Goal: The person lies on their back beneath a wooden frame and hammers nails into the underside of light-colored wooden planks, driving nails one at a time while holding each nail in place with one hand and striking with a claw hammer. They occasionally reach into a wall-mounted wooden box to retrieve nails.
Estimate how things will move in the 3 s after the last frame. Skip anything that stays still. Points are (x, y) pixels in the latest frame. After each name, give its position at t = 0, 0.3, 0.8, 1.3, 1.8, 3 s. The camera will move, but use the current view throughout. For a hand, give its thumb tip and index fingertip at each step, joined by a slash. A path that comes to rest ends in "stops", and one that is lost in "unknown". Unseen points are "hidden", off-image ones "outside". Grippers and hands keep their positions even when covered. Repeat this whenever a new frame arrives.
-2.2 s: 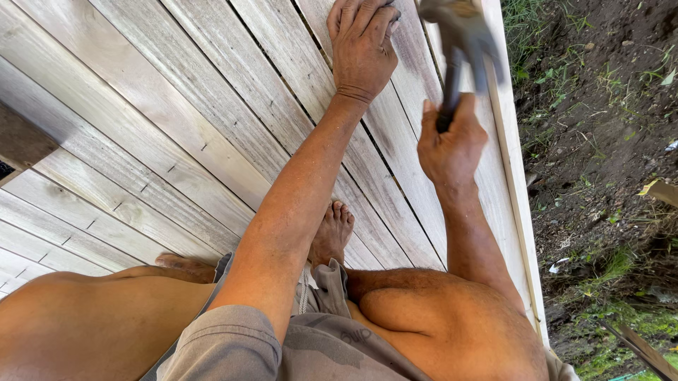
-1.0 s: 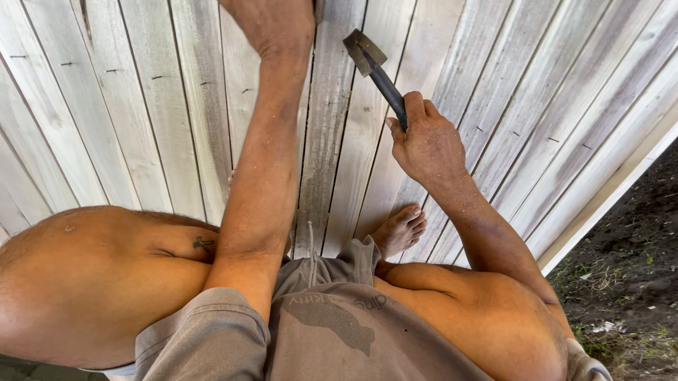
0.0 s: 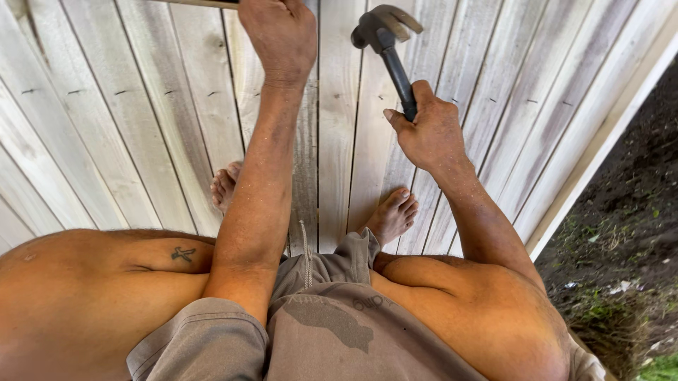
claw hammer with black handle: (390, 57) (517, 99) (561, 170) (541, 161) (622, 183) (595, 168)
small metal nail: hidden (477, 51) (530, 85) (570, 110) (564, 113) (562, 112)
left hand: outside/(289, 8) (474, 53)/(483, 46) unknown
right hand: (389, 113)/(412, 112) (477, 140)/(498, 151) (520, 179)/(530, 194) (512, 168)/(515, 182) (576, 182)/(580, 200) (555, 177)/(562, 193)

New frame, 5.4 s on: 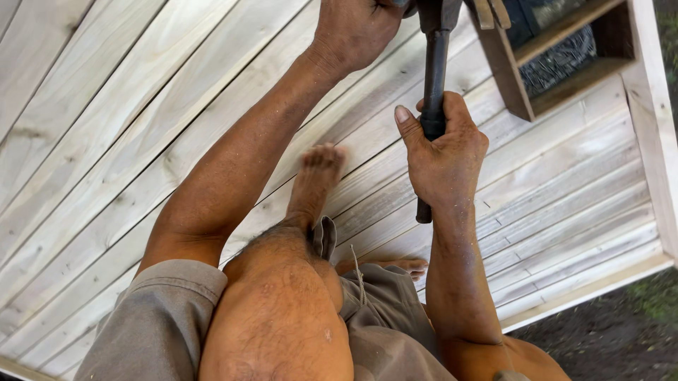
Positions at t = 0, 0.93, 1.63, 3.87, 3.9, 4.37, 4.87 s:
claw hammer with black handle: (436, 53) outside outside outside outside outside outside
flat steel punch bar: (398, 4) hidden outside hidden hidden outside outside
left hand: outside/(397, 11) outside outside unknown
right hand: (397, 111)/(420, 118) outside outside outside outside outside outside

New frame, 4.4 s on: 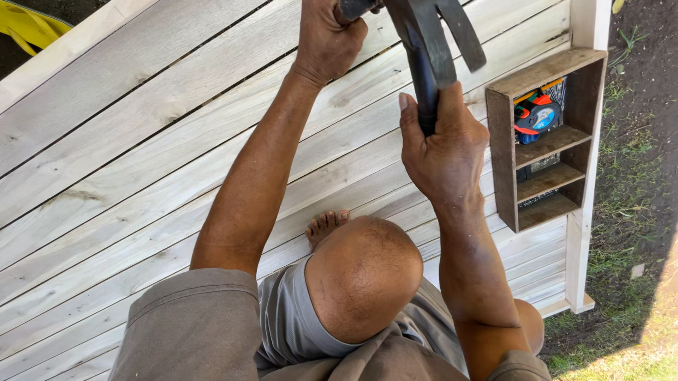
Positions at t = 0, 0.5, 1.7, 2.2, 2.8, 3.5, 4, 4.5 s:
claw hammer with black handle: (426, 58) (446, 71) (386, 105) (383, 145) (427, 153) (439, 182) (449, 167) (424, 90)
flat steel punch bar: (352, 8) (347, 7) (336, 12) (360, 46) (380, 96) (395, 143) (395, 133) (395, 130)
left hand: (355, 19)/(366, 23) (356, 19)/(366, 21) (350, 10)/(342, 28) (370, 58)/(364, 71) (382, 106)/(402, 103) (413, 134)/(415, 127) (409, 126)/(413, 118) (408, 123)/(411, 118)
right hand: (402, 98)/(427, 103) (411, 99)/(423, 110) (377, 141)/(388, 142) (374, 171)/(386, 168) (405, 182)/(412, 194) (427, 211)/(436, 216) (429, 201)/(442, 211) (409, 127)/(419, 136)

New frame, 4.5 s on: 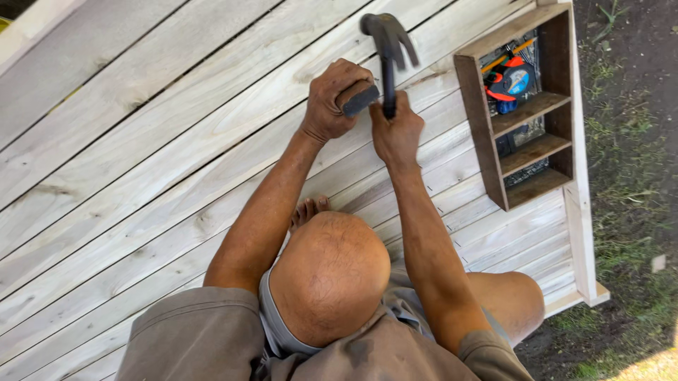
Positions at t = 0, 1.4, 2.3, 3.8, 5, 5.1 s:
claw hammer with black handle: (388, 59) (372, 139) (453, 159) (392, 106) (407, 135) (429, 143)
flat steel punch bar: (358, 98) (375, 61) (363, 132) (359, 138) stops
left hand: (371, 91)/(372, 83) (361, 76)/(383, 58) (367, 125)/(378, 119) (374, 129)/(375, 125) stops
right hand: (377, 100)/(389, 110) (366, 165)/(374, 171) (414, 189)/(423, 201) (391, 135)/(399, 141) (396, 162)/(405, 172) (405, 173)/(414, 184)

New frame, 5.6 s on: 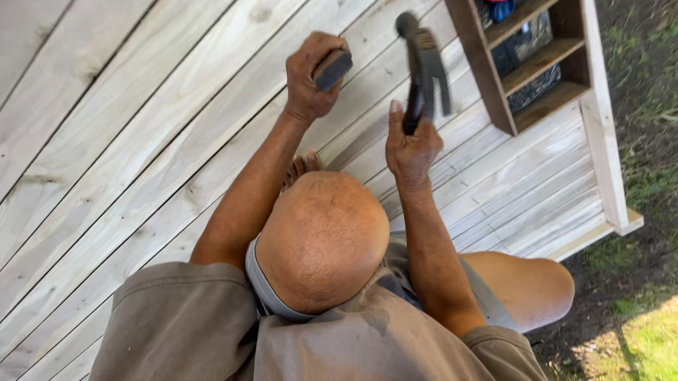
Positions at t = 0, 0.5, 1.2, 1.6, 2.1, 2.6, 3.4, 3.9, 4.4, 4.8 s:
claw hammer with black handle: (421, 72) (379, 109) (382, 139) (401, 131) (422, 124) (403, 99) (389, 102) (379, 143) (381, 145) (428, 147)
flat steel punch bar: (333, 70) (324, 64) (335, 65) (352, 68) (356, 67) (356, 74) (350, 72) (358, 88) (370, 98) (370, 93)
left hand: (342, 59)/(345, 49) (330, 65)/(339, 50) (345, 86)/(358, 76) (354, 83)/(371, 68) (355, 85)/(375, 66) (354, 88)/(372, 74) (352, 87)/(365, 79) (369, 106)/(382, 97) (375, 112)/(389, 107) (373, 110)/(386, 104)
right hand: (393, 107)/(404, 115) (373, 139)/(383, 145) (366, 163)/(375, 174) (377, 159)/(386, 173) (394, 161)/(408, 172) (388, 133)/(397, 145) (381, 133)/(391, 138) (369, 166)/(375, 173) (366, 169)/(373, 179) (398, 172)/(404, 186)

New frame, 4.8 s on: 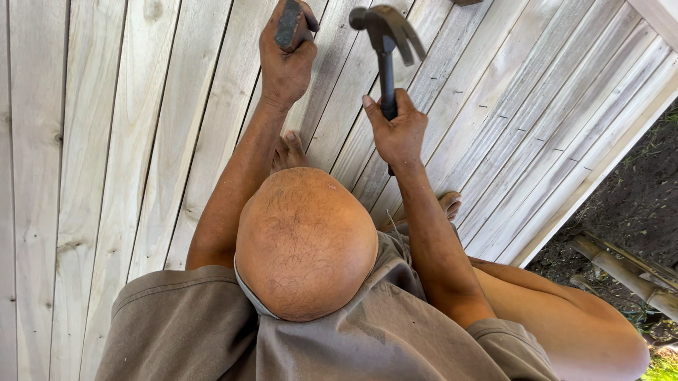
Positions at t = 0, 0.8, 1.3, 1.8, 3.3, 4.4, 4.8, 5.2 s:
claw hammer with black handle: (385, 55) (482, 96) (428, 88) (407, 63) (487, 102) (380, 100) (367, 105) (504, 125)
flat steel punch bar: (290, 25) (305, 39) (308, 43) (303, 42) (339, 60) (331, 79) (344, 64) (334, 77)
left hand: (307, 44)/(312, 29) (313, 57)/(318, 36) (317, 58)/(324, 35) (312, 57)/(321, 36) (349, 74)/(358, 61) (361, 79)/(354, 62) (359, 80)/(354, 66) (344, 87)/(353, 68)
right hand: (366, 98)/(382, 113) (409, 101)/(417, 114) (382, 92)/(392, 96) (377, 83)/(388, 81) (424, 128)/(436, 128) (395, 141)/(410, 136) (387, 140)/(401, 138) (434, 125)/(439, 139)

